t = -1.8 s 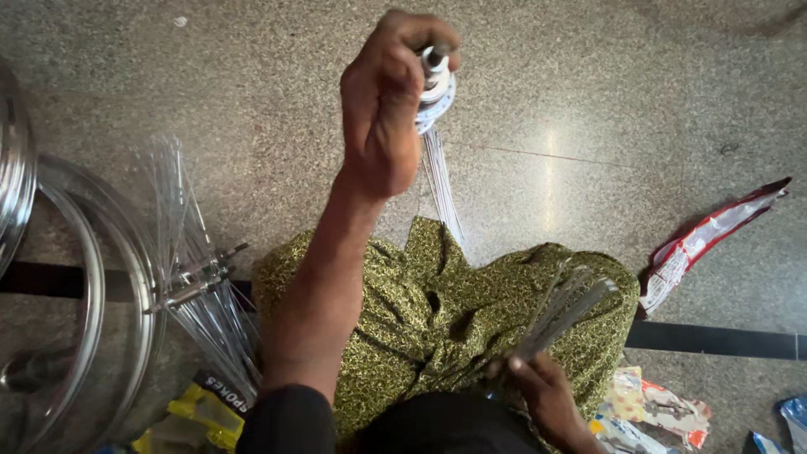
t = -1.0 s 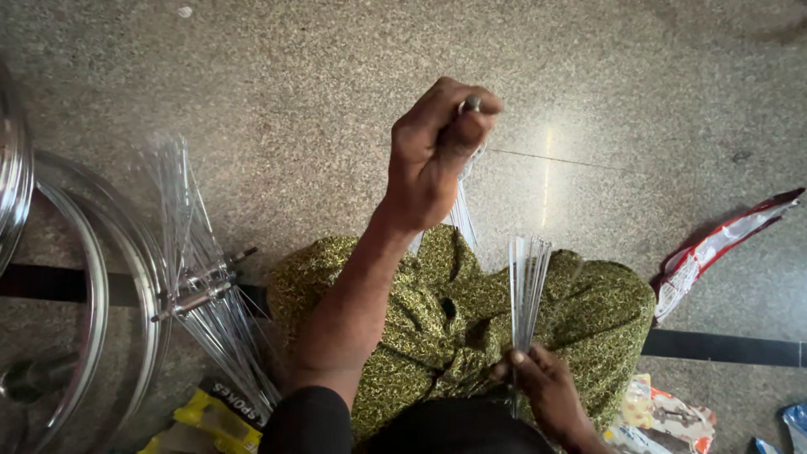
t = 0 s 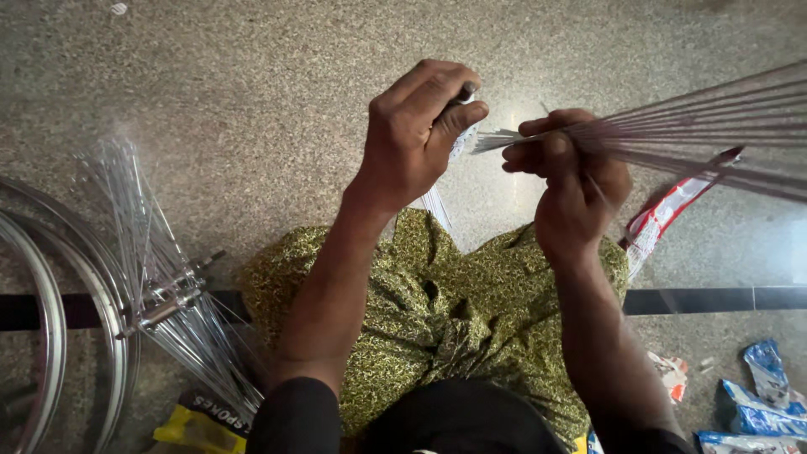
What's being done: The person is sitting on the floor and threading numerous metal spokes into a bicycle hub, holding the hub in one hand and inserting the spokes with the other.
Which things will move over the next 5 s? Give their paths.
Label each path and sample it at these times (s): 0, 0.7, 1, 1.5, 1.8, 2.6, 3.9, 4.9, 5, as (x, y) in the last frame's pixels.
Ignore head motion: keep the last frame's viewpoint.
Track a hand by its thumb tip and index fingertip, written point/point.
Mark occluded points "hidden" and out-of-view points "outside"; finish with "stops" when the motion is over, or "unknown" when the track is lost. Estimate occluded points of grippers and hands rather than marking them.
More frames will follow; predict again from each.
silver bicycle hub with hanging spokes: (456, 119) (455, 119) (456, 117) (455, 118) (458, 118) (443, 113) (447, 117) (442, 113) (442, 111)
bunch of loose metal spokes: (643, 139) (621, 162) (622, 161) (619, 157) (619, 151) (623, 163) (615, 164) (575, 117) (606, 146)
left hand: (487, 107)/(480, 82) (486, 107)/(476, 82) (483, 108)/(473, 86) (482, 107)/(474, 85) (482, 109)/(476, 88) (468, 102)/(464, 97) (471, 115)/(481, 91) (459, 102)/(476, 80) (456, 101)/(474, 82)
right hand: (561, 136)/(555, 121) (532, 132)/(518, 123) (532, 132)/(518, 126) (526, 127)/(511, 126) (520, 127)/(507, 121) (544, 130)/(531, 122) (536, 137)/(522, 130) (498, 141)/(487, 140) (527, 129)/(515, 127)

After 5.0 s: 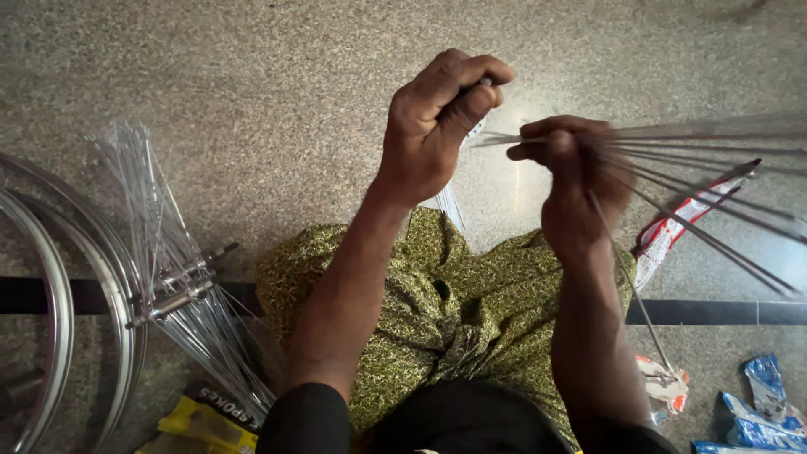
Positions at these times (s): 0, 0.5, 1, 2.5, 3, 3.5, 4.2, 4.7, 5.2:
bunch of loose metal spokes: (634, 156) (623, 162) (630, 156) (614, 168) (553, 176) (610, 168) (529, 184) (603, 167) (597, 164)
left hand: (487, 101)/(506, 82) (492, 108)/(511, 86) (500, 117)/(484, 92) (494, 115)/(493, 107) (495, 114)/(501, 102) (497, 113)/(507, 100) (490, 111)/(506, 101) (490, 110)/(511, 91) (489, 110)/(512, 94)
right hand: (555, 134)/(541, 131) (556, 127)/(537, 127) (563, 128)/(544, 128) (565, 141)/(545, 135) (516, 149)/(512, 154) (560, 138)/(540, 134) (505, 148)/(517, 161) (558, 134)/(536, 130) (553, 130)/(531, 130)

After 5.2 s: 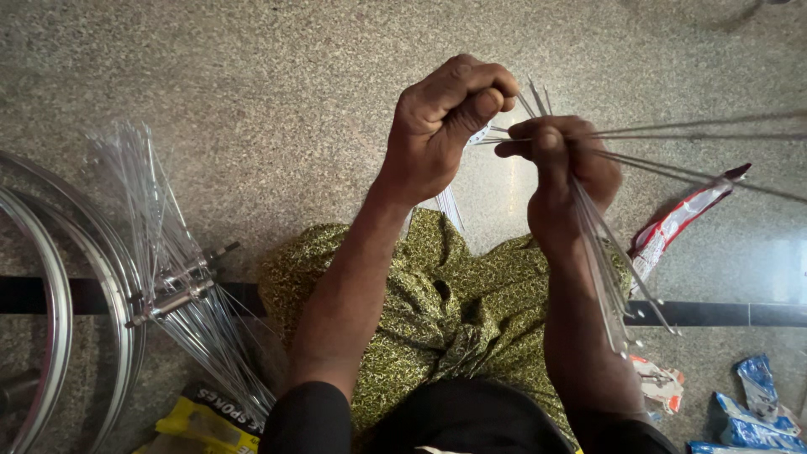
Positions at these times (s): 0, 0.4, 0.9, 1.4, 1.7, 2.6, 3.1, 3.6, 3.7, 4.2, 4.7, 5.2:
bunch of loose metal spokes: (599, 161) (603, 163) (597, 166) (585, 169) (582, 169) (588, 167) (552, 173) (618, 212) (591, 223) (561, 260) (667, 173) (671, 169)
left hand: (494, 107)/(516, 91) (497, 107)/(516, 90) (497, 107)/(515, 94) (494, 101)/(511, 89) (494, 102)/(510, 91) (509, 113)/(485, 101) (502, 115)/(486, 105) (498, 111)/(495, 105) (499, 114)/(498, 106) (505, 126)/(503, 109) (506, 120)/(497, 107) (506, 114)/(499, 103)
right hand: (555, 128)/(534, 128) (555, 130)/(534, 130) (547, 130)/(526, 133) (530, 132)/(514, 134) (526, 132)/(510, 135) (546, 129)/(530, 124) (510, 125)/(504, 135) (586, 216)/(569, 223) (588, 236)/(575, 241) (548, 273)/(538, 268) (648, 170)/(623, 162) (645, 156)/(632, 130)

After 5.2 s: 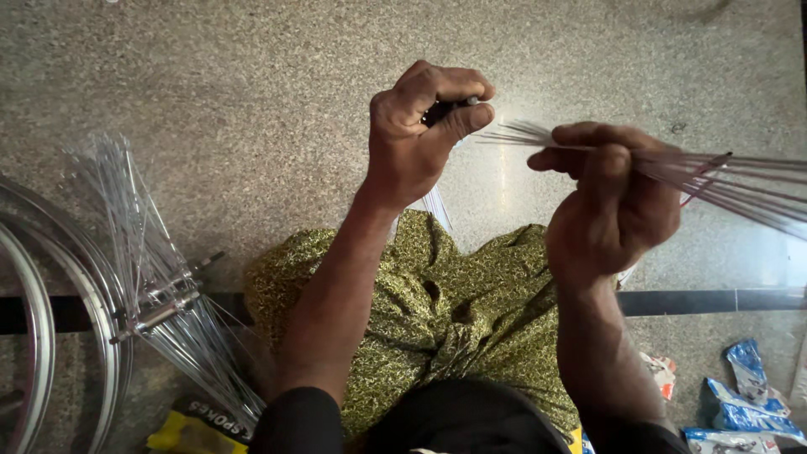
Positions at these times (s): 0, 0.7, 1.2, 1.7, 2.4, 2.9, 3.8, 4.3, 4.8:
bunch of loose metal spokes: (649, 164) (640, 151) (503, 80) (643, 102) (640, 92) (629, 82) (625, 83) (617, 80) (663, 96)
left hand: (486, 113)/(479, 102) (490, 112)/(482, 101) (486, 123)/(485, 107) (489, 125)/(488, 111) (489, 127)/(494, 111) (485, 122)/(494, 111) (480, 111)/(494, 102) (483, 114)/(496, 101) (476, 104)/(483, 103)
right hand: (624, 152)/(610, 126) (611, 137)/(589, 126) (513, 125)/(514, 129) (618, 94)/(587, 100) (617, 84)/(583, 100) (598, 76)/(573, 92) (597, 78)/(564, 92) (560, 77)/(542, 91) (645, 90)/(591, 107)

